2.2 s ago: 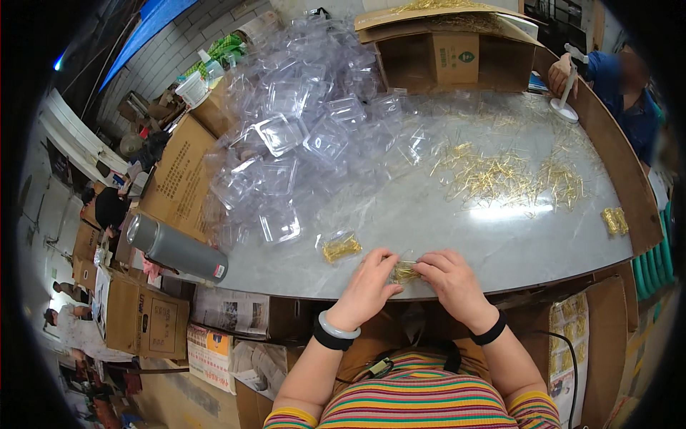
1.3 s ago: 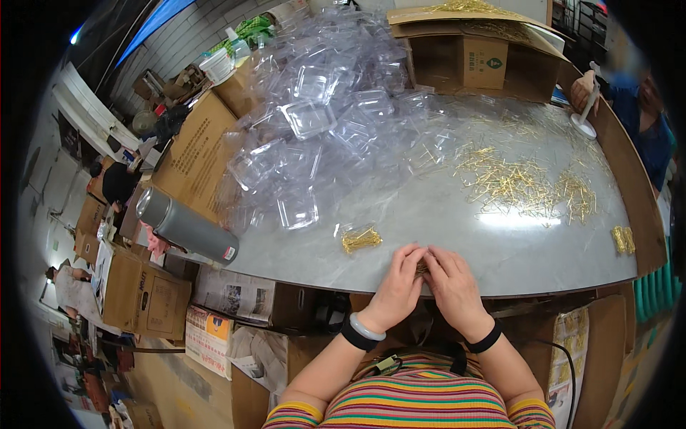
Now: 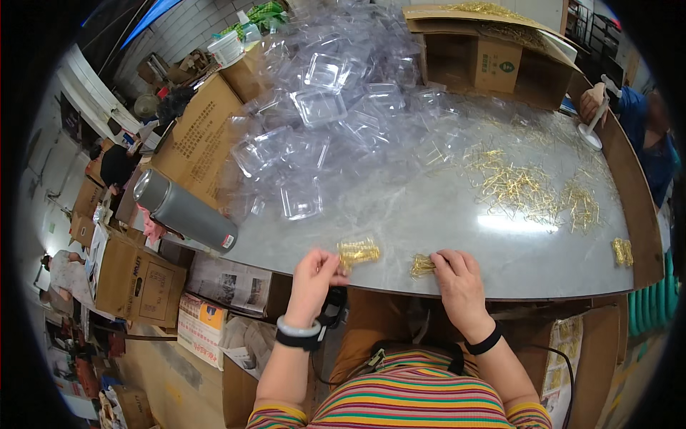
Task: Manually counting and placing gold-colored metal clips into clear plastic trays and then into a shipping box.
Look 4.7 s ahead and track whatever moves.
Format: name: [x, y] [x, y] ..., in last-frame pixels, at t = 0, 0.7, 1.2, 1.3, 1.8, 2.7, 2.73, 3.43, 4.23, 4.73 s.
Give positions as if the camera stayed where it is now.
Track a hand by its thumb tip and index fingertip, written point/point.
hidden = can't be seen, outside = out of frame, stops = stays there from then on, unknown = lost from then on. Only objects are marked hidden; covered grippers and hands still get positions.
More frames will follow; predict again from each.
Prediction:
clear plastic tray of gold clips: [358, 253] [401, 318] [410, 268] [412, 268] [411, 273] [425, 275] [426, 275] [426, 271] [434, 263] [431, 262]
bunch of gold metal clips: [424, 265] [402, 310] hidden hidden hidden hidden hidden hidden hidden hidden
left hand: [338, 258]/[341, 263] [387, 316]/[388, 320] [399, 272]/[389, 262] [408, 270]/[394, 249] [414, 284]/[404, 259] [420, 282]/[413, 261] [421, 281]/[414, 260] [422, 282]/[420, 252] [430, 281]/[429, 254] [429, 284]/[426, 252]
right hand: [442, 277]/[436, 255] [425, 321]/[416, 302] [427, 273]/[422, 260] [427, 273]/[422, 259] [429, 276]/[423, 266] [443, 282]/[446, 255] [443, 280]/[445, 254] [431, 293]/[441, 259] [484, 169]/[476, 152] [462, 226]/[463, 201]

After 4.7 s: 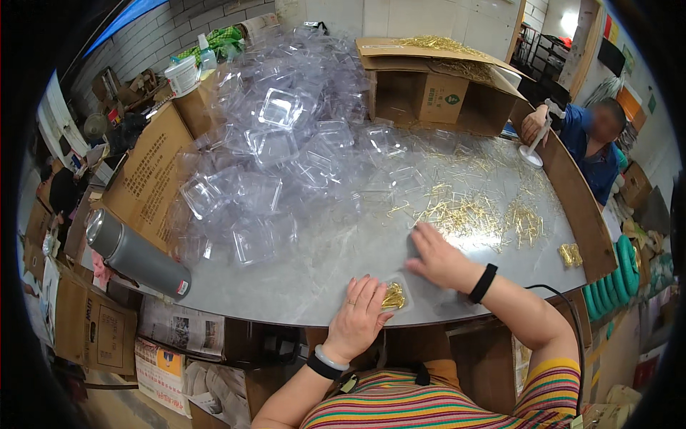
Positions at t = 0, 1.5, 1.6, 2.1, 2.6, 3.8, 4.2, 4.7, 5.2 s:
clear plastic tray of gold clips: [392, 296] [365, 269] stops
left hand: [389, 314]/[383, 286] [377, 322]/[379, 312] [381, 320]/[383, 307] [389, 310]/[387, 285] [390, 308]/[390, 279] [388, 311]/[395, 292] [386, 311]/[394, 292] [387, 307]/[396, 289] [386, 309]/[398, 295]
right hand: [414, 257]/[414, 233] [412, 294]/[411, 275] [414, 293]/[412, 276] [416, 299]/[411, 285] [414, 299]/[408, 285] [408, 304]/[410, 285] [417, 300]/[417, 287] [416, 308]/[412, 291] [418, 303]/[412, 287]

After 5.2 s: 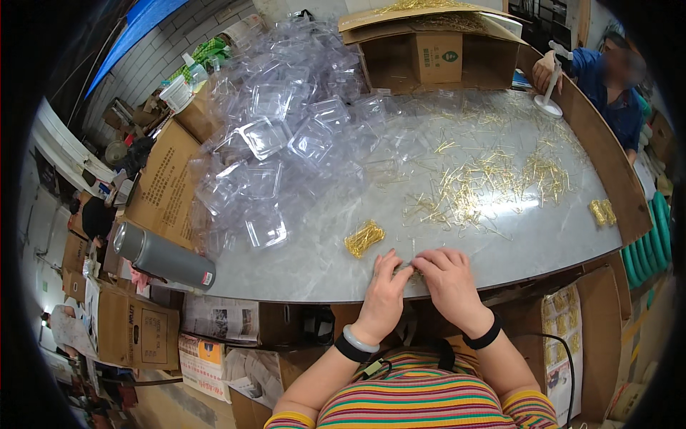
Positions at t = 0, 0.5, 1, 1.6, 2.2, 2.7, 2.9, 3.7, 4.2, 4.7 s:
clear plastic tray of gold clips: [364, 238] [364, 238] [364, 238] [355, 233] [327, 216] stops
left hand: [400, 280]/[410, 265] [406, 285]/[412, 260] [406, 282]/[401, 247] [403, 276]/[399, 244] [393, 278]/[411, 247] [398, 272]/[395, 238] [396, 272]/[400, 241] [409, 280]/[403, 248] [423, 280]/[424, 249] [423, 286]/[424, 256]
right hand: [433, 273]/[423, 256] [449, 239]/[432, 226] [430, 234]/[416, 228] [438, 216]/[425, 205] [421, 229]/[408, 220] [441, 222]/[431, 209] [440, 251]/[445, 229] [433, 245]/[443, 238] [432, 222]/[419, 213] [462, 209]/[462, 200]

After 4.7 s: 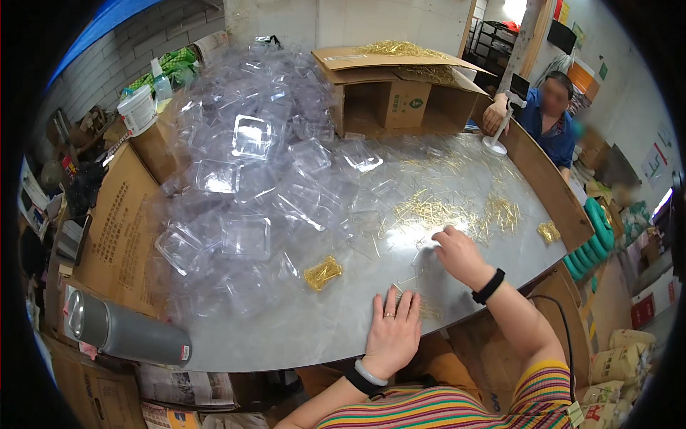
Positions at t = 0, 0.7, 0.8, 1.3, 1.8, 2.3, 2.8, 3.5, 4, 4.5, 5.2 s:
bunch of gold metal clips: [427, 308] [427, 308] [427, 308] [427, 308] [427, 308] [424, 307] [407, 312] [419, 310] [425, 307] [417, 309] [405, 312]
left hand: [420, 323]/[417, 297] [414, 319]/[406, 291] [412, 318]/[404, 291] [407, 321]/[394, 287] [410, 320]/[395, 285] [409, 321]/[403, 288] [383, 323]/[382, 307] [393, 329]/[387, 294] [401, 323]/[399, 295] [398, 323]/[396, 295] [394, 329]/[385, 288]
right hand: [440, 250]/[438, 242] [419, 271]/[413, 266] [415, 274]/[411, 269] [432, 295]/[430, 274] [416, 286]/[407, 282] [425, 323]/[422, 296] [409, 323]/[402, 301] [423, 323]/[421, 293] [421, 318]/[420, 270] [431, 324]/[430, 277] [404, 321]/[398, 297]

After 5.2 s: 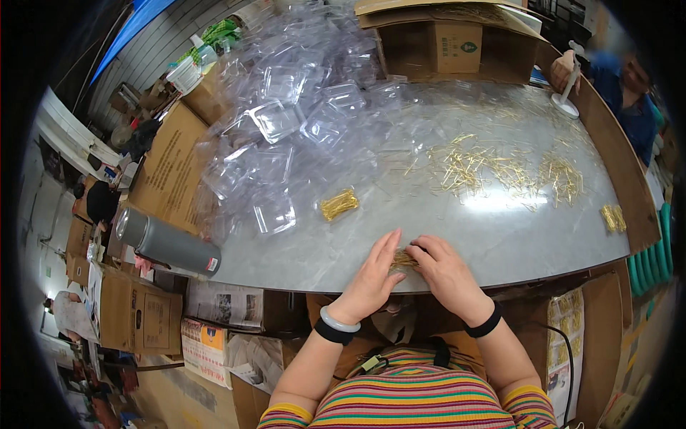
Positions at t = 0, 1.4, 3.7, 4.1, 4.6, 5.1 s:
bunch of gold metal clips: [403, 257] [417, 257] [423, 263] [421, 260] [419, 260] [425, 263]
left hand: [404, 279]/[399, 230] [408, 278]/[409, 243] [408, 277]/[419, 249] [408, 275]/[415, 247] [408, 275]/[409, 243] [410, 279]/[417, 249]
right hand: [417, 273]/[413, 244] [417, 274]/[423, 235] [427, 225]/[416, 215] [415, 207]/[410, 202] [428, 242]/[414, 233] [467, 261]/[468, 247]

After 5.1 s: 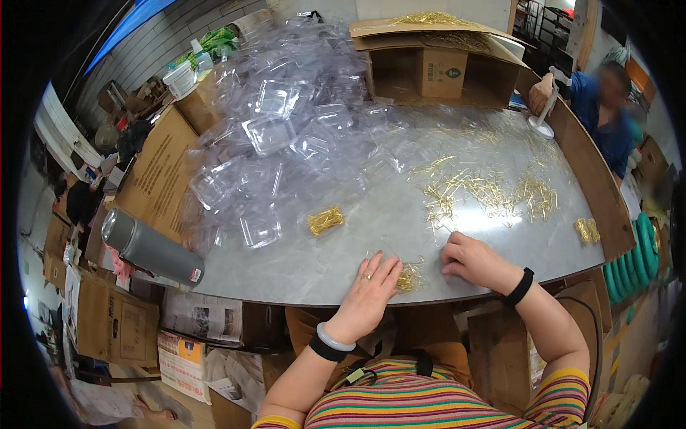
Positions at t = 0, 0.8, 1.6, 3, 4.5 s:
right hand: [446, 274]/[447, 261] [413, 250]/[412, 244] [412, 253]/[405, 249] [433, 279]/[427, 256] [384, 290]/[397, 257]

